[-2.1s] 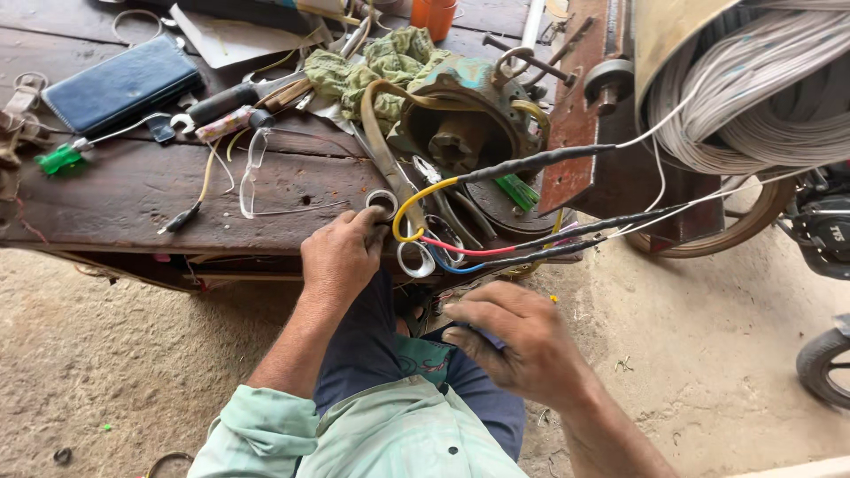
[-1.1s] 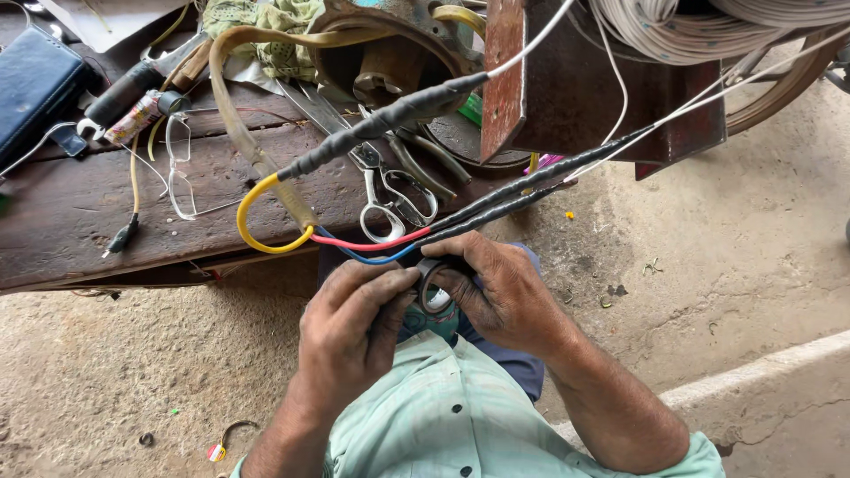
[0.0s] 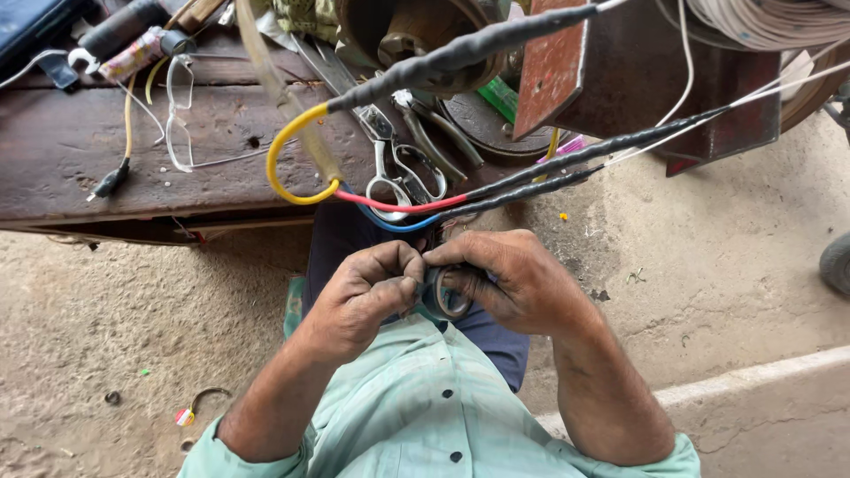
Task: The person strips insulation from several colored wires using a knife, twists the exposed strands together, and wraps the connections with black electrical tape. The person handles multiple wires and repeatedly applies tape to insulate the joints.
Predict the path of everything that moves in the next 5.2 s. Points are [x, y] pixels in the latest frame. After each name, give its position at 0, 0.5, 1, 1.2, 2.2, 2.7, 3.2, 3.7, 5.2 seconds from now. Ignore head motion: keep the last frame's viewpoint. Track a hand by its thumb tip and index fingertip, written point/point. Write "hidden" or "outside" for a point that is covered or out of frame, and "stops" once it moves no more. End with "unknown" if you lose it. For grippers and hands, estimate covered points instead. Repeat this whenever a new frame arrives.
black electrical tape roll: [448, 292] [539, 325] [422, 127] [413, 154] [413, 185] [429, 193] [404, 190] hidden hidden
yellow wire with black taped splice: [432, 64] [432, 64] [493, 67] [496, 75] [499, 96] [501, 91] [512, 65] [541, 61] [400, 68]
left hand: [414, 286]/[415, 287] [247, 194]/[215, 117] [320, 189]/outside [336, 176]/[350, 40] [361, 150]/[362, 121] [378, 148]/[358, 126] [313, 211]/[342, 110] [393, 190]/[380, 155] [327, 192]/[302, 150]
right hand: [441, 286]/[434, 262] [539, 274]/[514, 247] [435, 105]/[419, 54] [426, 118]/[405, 64] [428, 137]/[402, 89] [433, 153]/[412, 99] [444, 266]/outside [371, 40]/outside [270, 59]/outside

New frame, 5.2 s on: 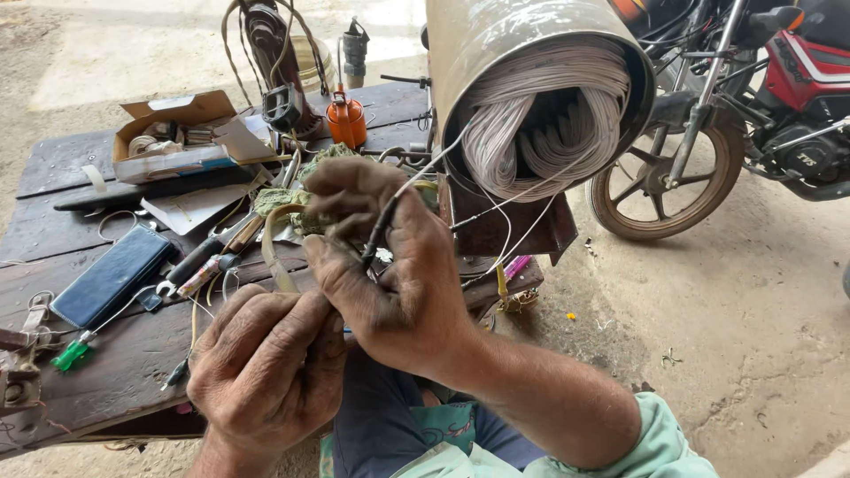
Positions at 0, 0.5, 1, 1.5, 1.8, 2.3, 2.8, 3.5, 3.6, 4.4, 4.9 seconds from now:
black electrical tape roll: hidden [387, 306] [400, 316] [399, 308] [399, 303] [413, 306] [393, 302] [419, 294] [428, 305] [413, 298] [442, 289]
yellow wire with black taped splice: [376, 239] [389, 262] [387, 255] [389, 256] [384, 263] [395, 252] [407, 254] [398, 256] [400, 259] [377, 271] [406, 250]
left hand: [337, 310]/[323, 291] [347, 319]/[346, 307] [350, 304]/[332, 268] [345, 318]/[336, 294] [336, 310]/[337, 284] [365, 290]/[352, 264] [365, 305]/[355, 287] [381, 276]/[373, 259] [381, 269]/[376, 256] [369, 283]/[357, 266] [388, 266]/[377, 251]
right hand: [310, 258]/[333, 179] [385, 288]/[351, 257] [419, 286]/[388, 282] [340, 258]/[336, 229] [383, 286]/[352, 251] [439, 273]/[395, 271] [370, 249]/[337, 248] [417, 277]/[394, 245] [422, 277]/[399, 255] [394, 251]/[370, 243] [426, 259]/[408, 240]

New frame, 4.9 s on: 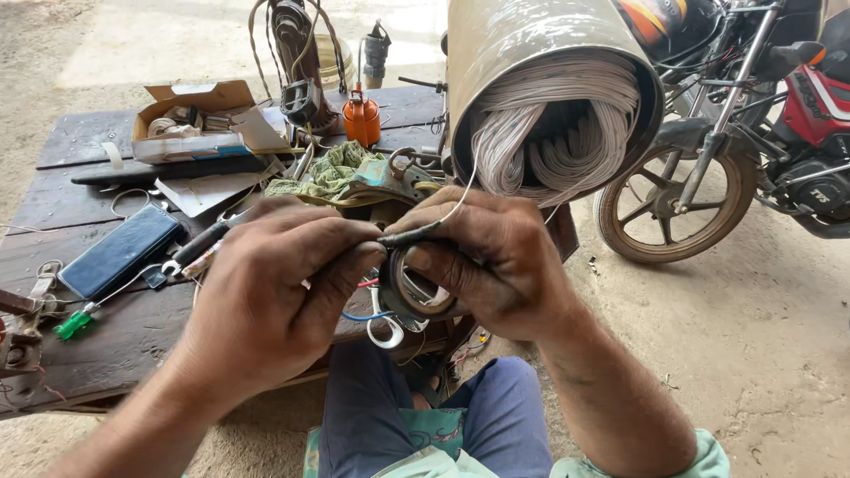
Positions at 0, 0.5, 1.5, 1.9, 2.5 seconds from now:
black electrical tape roll: [422, 280] [355, 227] [432, 281] [434, 275] [437, 266]
yellow wire with black taped splice: [392, 240] [409, 242] [392, 236] [392, 232] [393, 225]
left hand: [373, 253]/[365, 239] [384, 276]/[378, 252] [381, 237]/[376, 214] [394, 269]/[386, 247] [394, 232]/[379, 217]
right hand: [410, 251]/[395, 231] [395, 255]/[402, 217] [452, 241]/[423, 243] [388, 202]/[380, 183] [438, 228]/[416, 222]

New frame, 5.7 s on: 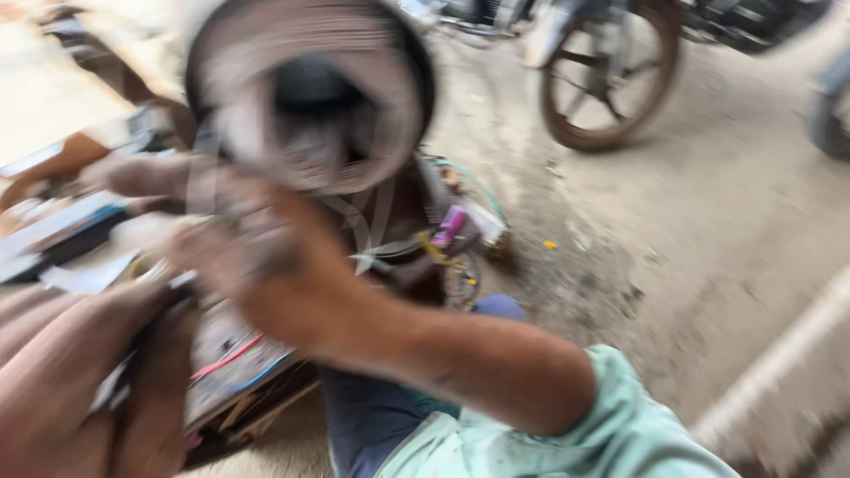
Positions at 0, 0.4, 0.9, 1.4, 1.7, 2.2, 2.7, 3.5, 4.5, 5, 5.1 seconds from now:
black electrical tape roll: hidden [244, 276] [110, 211] [218, 301] [7, 270] [32, 184] [201, 305] [254, 284] [261, 314] [232, 292] [240, 287]
yellow wire with black taped splice: hidden [156, 252] [156, 267] [156, 285] [34, 369] [136, 334] [144, 338] [111, 361] [146, 361] [126, 369] [129, 364]
right hand: [147, 243]/[124, 199] [235, 244]/[207, 229] [189, 250]/[166, 204] [242, 394]/[215, 299] [96, 320]/outside [67, 225]/[134, 178] [157, 241]/[153, 185] [201, 276]/[150, 262] [222, 272]/[186, 270] [221, 293]/[176, 270] [209, 295]/[173, 255]

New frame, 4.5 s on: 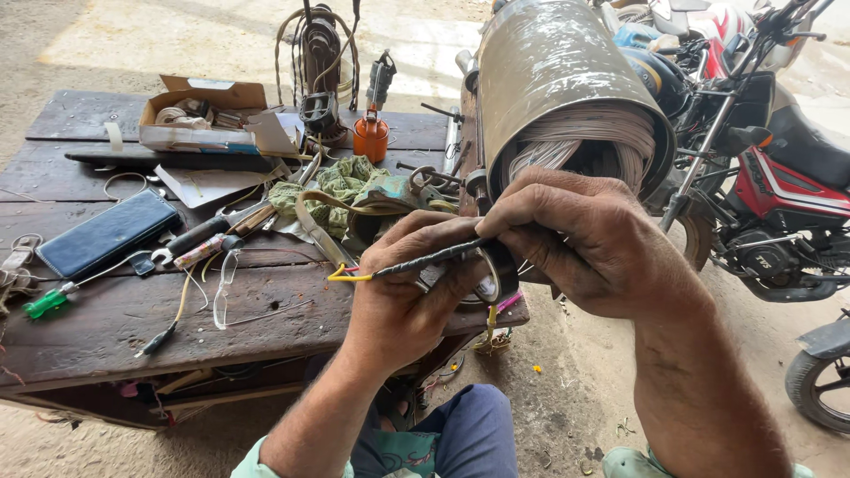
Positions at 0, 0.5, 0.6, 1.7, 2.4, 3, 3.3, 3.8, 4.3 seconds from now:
black electrical tape roll: [491, 271] [454, 252] [465, 251] [451, 292] [466, 231] [469, 311] [421, 283] [433, 304] [446, 326]
yellow wire with black taped splice: [422, 262] [405, 261] [411, 258] [421, 279] [438, 277] [427, 280] [409, 269] [452, 300] [435, 287]
left hand: [484, 274]/[477, 227] [441, 245]/[468, 257] [447, 250]/[471, 236] [456, 281]/[476, 283] [467, 298]/[440, 212] [459, 295]/[462, 270] [412, 281]/[439, 284] [476, 307]/[483, 239] [440, 307]/[457, 296]
right hand: [503, 236]/[493, 225] [487, 247]/[483, 222] [483, 244]/[489, 214] [484, 266]/[482, 232] [476, 243]/[506, 247] [485, 271]/[475, 247] [483, 277]/[477, 244] [482, 259]/[500, 263] [486, 283]/[472, 257]

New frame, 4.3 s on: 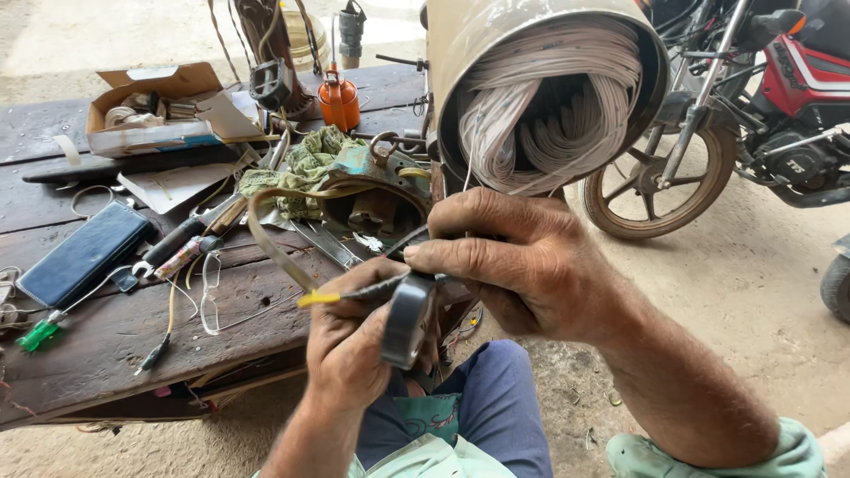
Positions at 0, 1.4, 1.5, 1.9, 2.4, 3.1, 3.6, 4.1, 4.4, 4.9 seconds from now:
black electrical tape roll: [408, 320] [428, 333] [396, 330] [389, 262] [417, 299] [396, 325] [400, 264] [461, 340] [384, 358] [437, 256]
yellow wire with black taped splice: [375, 287] [384, 304] [360, 319] [393, 287] [401, 310] [363, 325] [409, 313] [425, 320] [392, 320] [433, 320]
left hand: [396, 301]/[419, 282] [409, 315]/[429, 295] [387, 315]/[419, 311] [368, 309]/[370, 245] [408, 295]/[412, 257] [397, 318]/[428, 326] [439, 344]/[362, 254] [436, 320]/[431, 290] [392, 339]/[407, 310] [465, 369]/[403, 242]
right hand: [438, 270]/[413, 245] [445, 283]/[423, 266] [439, 295]/[418, 266] [423, 295]/[442, 257] [451, 297]/[425, 272] [439, 302]/[425, 270] [422, 290]/[457, 279] [465, 314]/[436, 292] [456, 315]/[435, 290] [432, 294]/[468, 285]

